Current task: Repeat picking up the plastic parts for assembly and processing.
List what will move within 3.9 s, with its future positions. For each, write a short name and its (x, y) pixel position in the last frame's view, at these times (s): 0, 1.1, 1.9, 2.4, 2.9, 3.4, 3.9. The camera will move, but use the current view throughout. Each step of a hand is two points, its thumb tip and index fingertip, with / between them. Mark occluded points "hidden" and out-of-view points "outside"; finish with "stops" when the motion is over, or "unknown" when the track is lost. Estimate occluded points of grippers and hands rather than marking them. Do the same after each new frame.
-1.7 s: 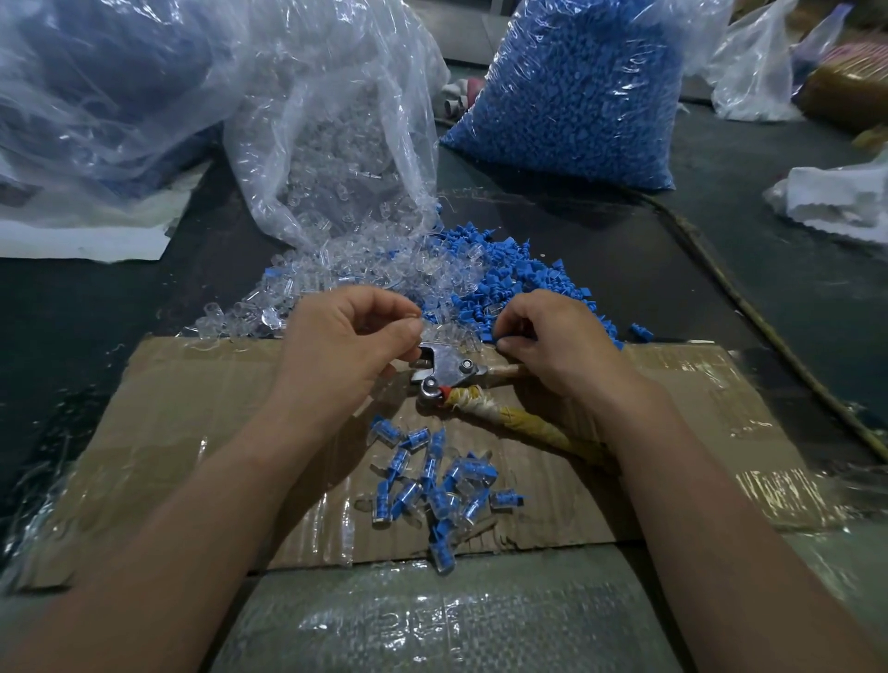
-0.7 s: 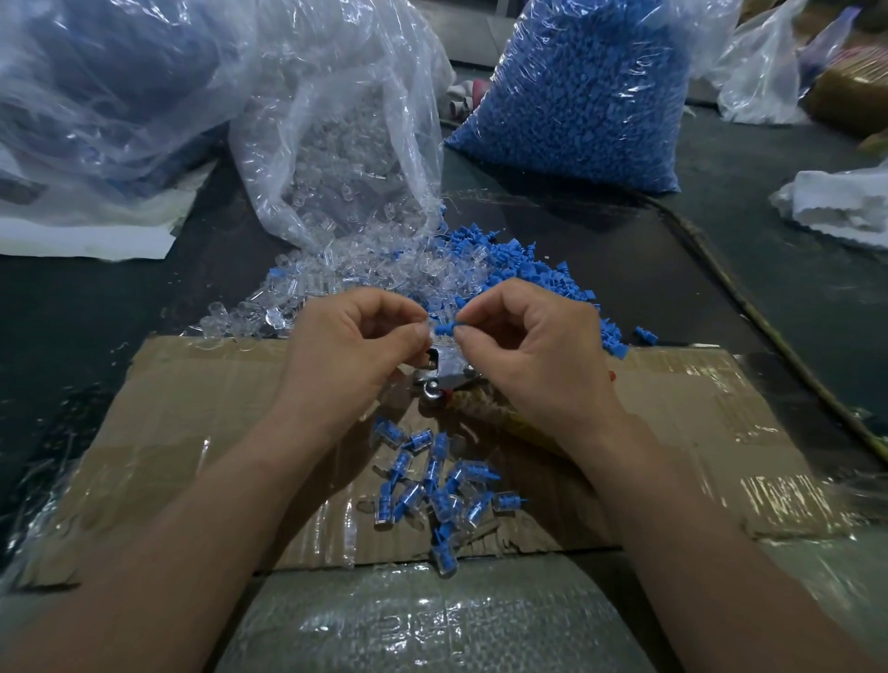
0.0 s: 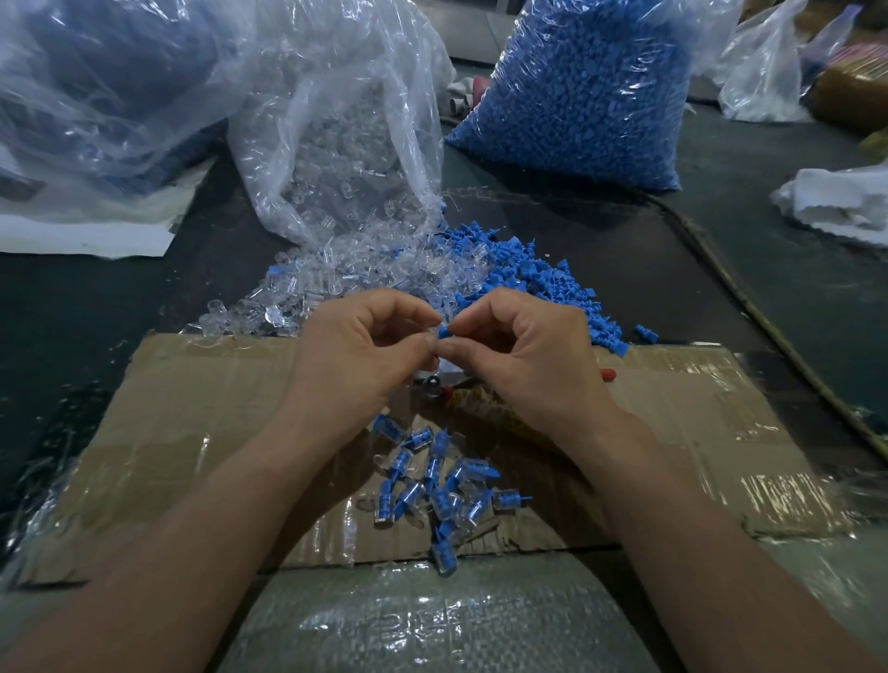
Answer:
metal pliers with wrapped handles: (476, 398) (476, 398) (476, 398) (484, 390) (500, 334) (485, 322) (479, 327)
blue plastic plug: (444, 332) (442, 334) (430, 324) (419, 316) (404, 299) stops
clear plastic cap: (434, 333) (430, 337) (423, 333) (414, 325) (398, 308) (412, 306) (417, 305)
left hand: (441, 337)/(445, 322) (428, 342)/(434, 332) (423, 337)/(423, 326) (415, 328)/(413, 316) (402, 311)/(400, 300) (407, 302)/(411, 296) (407, 305)/(411, 297)
right hand: (430, 346)/(439, 330) (438, 346)/(431, 311) (463, 360)/(466, 328) (488, 417)/(480, 364) (502, 345)/(501, 336) (479, 351)/(486, 321) (473, 354)/(477, 329)

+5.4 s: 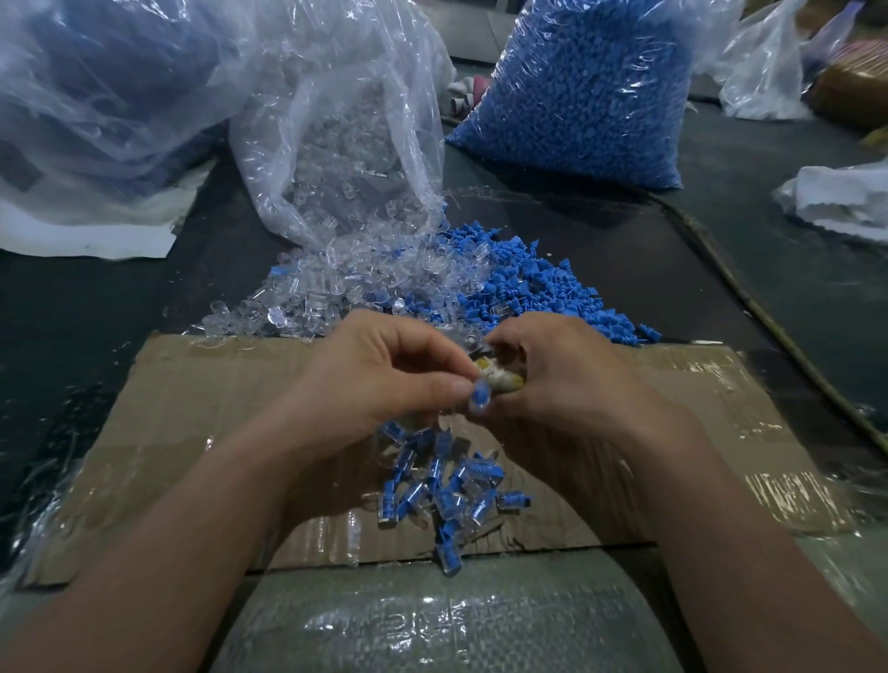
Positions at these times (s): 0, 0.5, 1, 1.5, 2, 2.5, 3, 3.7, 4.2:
metal pliers with wrapped handles: (498, 375) (474, 385) (486, 401) stops
blue plastic plug: (480, 395) (529, 546) stops
clear plastic cap: (473, 404) (521, 557) stops
blue plastic plug: hidden hidden hidden hidden hidden (497, 332) (447, 326) (450, 322) (443, 328)
clear plastic cap: hidden hidden hidden (390, 313) (397, 305) (410, 319) (425, 318) (420, 314) (431, 324)
left hand: (471, 400)/(479, 382) (453, 354)/(458, 342) (404, 337)/(423, 306) (401, 319)/(400, 285) (407, 318)/(406, 291) (414, 325)/(411, 305) (421, 323)/(420, 303) (419, 323)/(431, 300) (433, 335)/(434, 308)
right hand: (460, 406)/(483, 371) (450, 410)/(459, 364) (454, 368)/(471, 360) (514, 310)/(507, 305) (480, 334)/(479, 316) (474, 335)/(493, 323) (431, 350)/(445, 321) (435, 346)/(449, 315) (427, 353)/(435, 325)

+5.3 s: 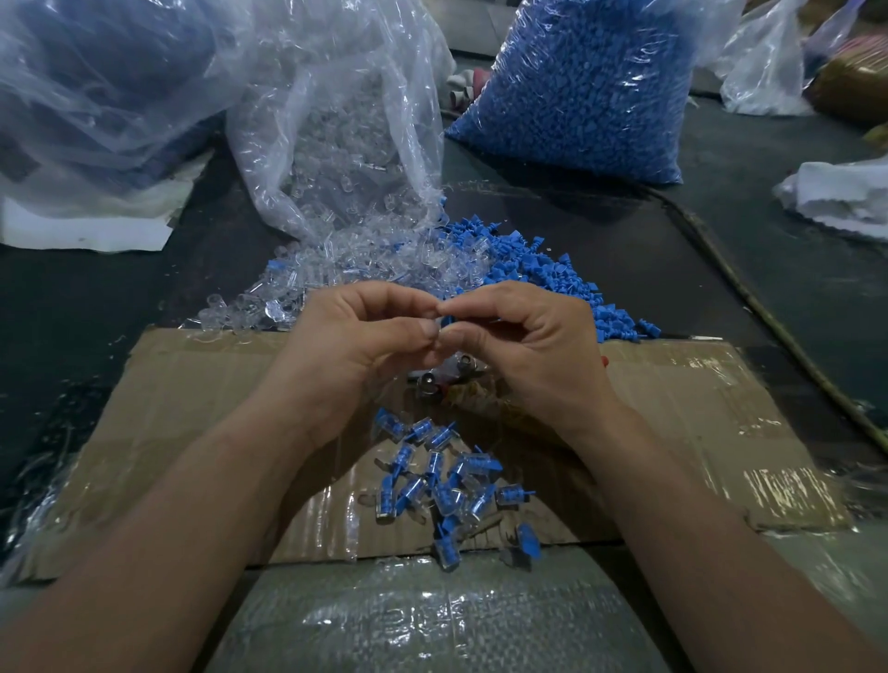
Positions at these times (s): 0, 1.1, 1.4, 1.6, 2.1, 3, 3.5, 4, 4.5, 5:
metal pliers with wrapped handles: (472, 391) (472, 391) (472, 391) (472, 391) (472, 391) (485, 357) (489, 315) (484, 320) stops
blue plastic plug: (445, 321) (451, 328) (451, 330) (448, 335) (423, 315) (408, 300) (400, 285) (409, 287) stops
clear plastic cap: (437, 325) (440, 331) (443, 334) (441, 339) (417, 324) (404, 310) (400, 297) (415, 298) stops
left hand: (436, 339)/(450, 322) (437, 346)/(444, 333) (442, 346)/(442, 329) (442, 349)/(441, 334) (419, 334)/(417, 322) (407, 313)/(402, 304) (393, 294)/(396, 286) (403, 298)/(406, 293) (403, 298)/(409, 295) (397, 294)/(403, 291)
right hand: (439, 329)/(437, 284) (451, 331)/(442, 303) (450, 334)/(442, 306) (449, 337)/(437, 310) (473, 370)/(484, 348) (498, 367)/(489, 353) (471, 338)/(494, 314) (462, 348)/(477, 319) (460, 342)/(476, 331) (456, 339)/(470, 319)

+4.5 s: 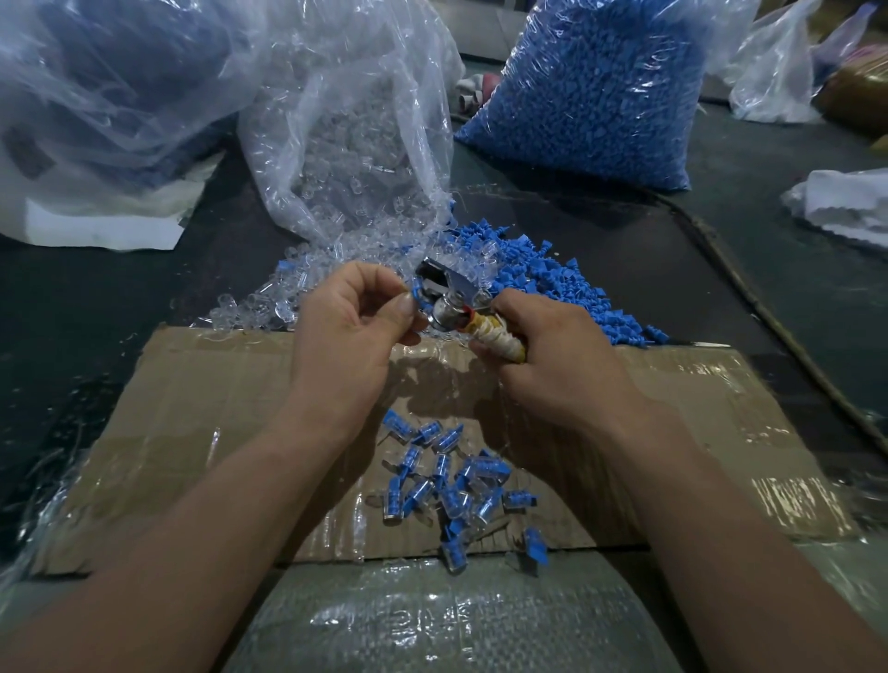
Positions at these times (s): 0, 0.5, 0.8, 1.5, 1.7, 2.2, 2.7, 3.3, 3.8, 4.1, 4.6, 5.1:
metal pliers with wrapped handles: (490, 327) (490, 325) (497, 350) (499, 372) (484, 376) (494, 388) stops
blue plastic plug: hidden hidden hidden hidden hidden hidden hidden hidden (503, 304) (453, 321) (455, 327) (457, 333)
clear plastic cap: hidden hidden hidden hidden hidden hidden (398, 306) (413, 316) (429, 302) (441, 324) (447, 331) (450, 334)
left hand: (412, 300)/(419, 298) (407, 297)/(413, 293) (413, 295)/(411, 285) (481, 400)/(488, 401) (387, 308)/(400, 288) (374, 312)/(379, 282) (401, 303)/(402, 311) (408, 322)/(408, 322) (417, 310)/(424, 307) (449, 334)/(447, 318) (452, 339)/(461, 320) (460, 342)/(451, 329)
right hand: (468, 344)/(484, 334) (464, 342)/(478, 322) (468, 379)/(490, 347) (466, 378)/(475, 353) (462, 368)/(475, 348) (524, 293)/(526, 314) (521, 319)/(523, 318) (507, 331)/(506, 327) (493, 306)/(502, 307) (452, 328)/(459, 328) (445, 337)/(452, 323) (440, 346)/(442, 309)

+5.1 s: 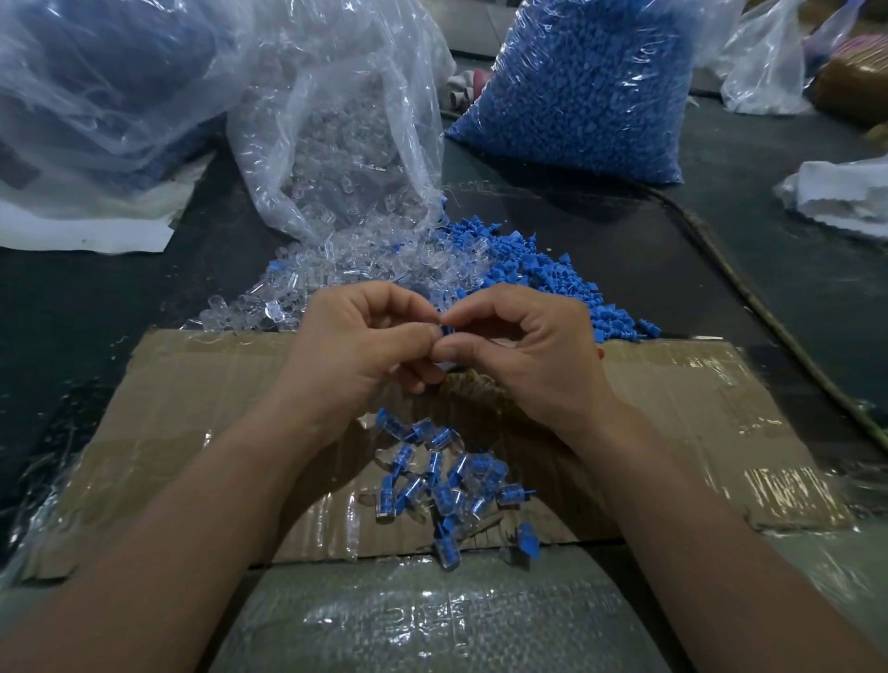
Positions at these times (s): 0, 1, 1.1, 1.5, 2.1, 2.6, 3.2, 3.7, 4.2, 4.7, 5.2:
metal pliers with wrapped handles: (477, 387) (477, 387) (477, 387) (477, 387) (487, 382) (484, 354) (491, 312) (479, 321) (478, 324) (475, 323) (492, 368)
blue plastic plug: (447, 330) (446, 332) (445, 333) (442, 341) (423, 316) (414, 306) (401, 288) (404, 290) (403, 293) (400, 293) (467, 356)
clear plastic cap: (440, 332) (436, 336) (438, 338) (436, 345) (419, 325) (409, 314) (400, 300) (411, 300) (412, 301) (409, 301) (460, 366)
left hand: (450, 339)/(441, 326) (440, 342)/(439, 331) (440, 347)/(439, 331) (438, 350)/(436, 342) (419, 328)/(418, 320) (406, 323)/(408, 310) (394, 301)/(397, 294) (400, 301)/(400, 293) (394, 300)/(403, 296) (390, 300)/(398, 295) (454, 365)/(463, 355)
right hand: (431, 344)/(431, 307) (439, 339)/(437, 313) (439, 340)/(437, 315) (435, 351)/(434, 325) (499, 435)/(484, 345) (496, 357)/(490, 346) (476, 333)/(490, 315) (466, 348)/(478, 319) (473, 353)/(478, 331) (467, 348)/(473, 332) (457, 400)/(473, 358)

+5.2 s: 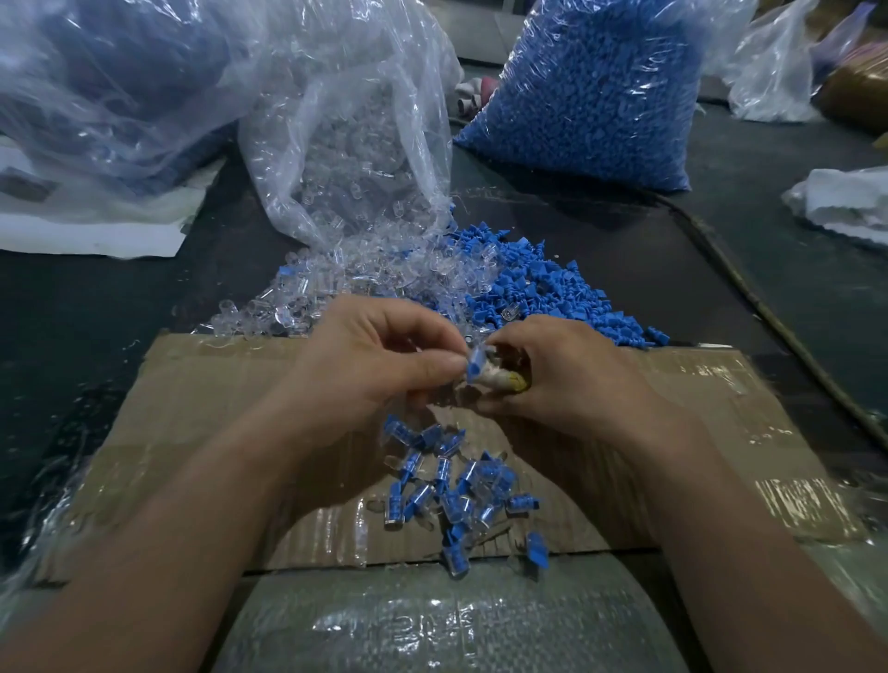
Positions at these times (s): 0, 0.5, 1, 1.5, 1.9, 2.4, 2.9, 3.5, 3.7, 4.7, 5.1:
metal pliers with wrapped handles: (499, 375) (490, 382) (499, 395) stops
blue plastic plug: hidden hidden hidden hidden hidden hidden (510, 311) (471, 317) (461, 331) (465, 327) (454, 338)
clear plastic cap: hidden hidden hidden hidden hidden (391, 317) (393, 298) (445, 325) (440, 335) (454, 327) (445, 345)
left hand: (462, 372)/(471, 362) (457, 358)/(465, 356) (407, 338)/(449, 295) (409, 331)/(418, 308) (409, 328)/(426, 312) (402, 308)/(398, 282) (382, 292)/(394, 277) (443, 348)/(448, 293) (447, 349)/(452, 297) (454, 341)/(462, 322) (455, 356)/(444, 338)
right hand: (464, 406)/(480, 364) (482, 434)/(467, 350) (515, 311)/(510, 311) (531, 302)/(526, 303) (517, 319)/(506, 303) (509, 327)/(501, 318) (505, 314)/(497, 298) (468, 323)/(481, 313) (456, 337)/(469, 329) (461, 350)/(457, 319) (439, 371)/(439, 323)

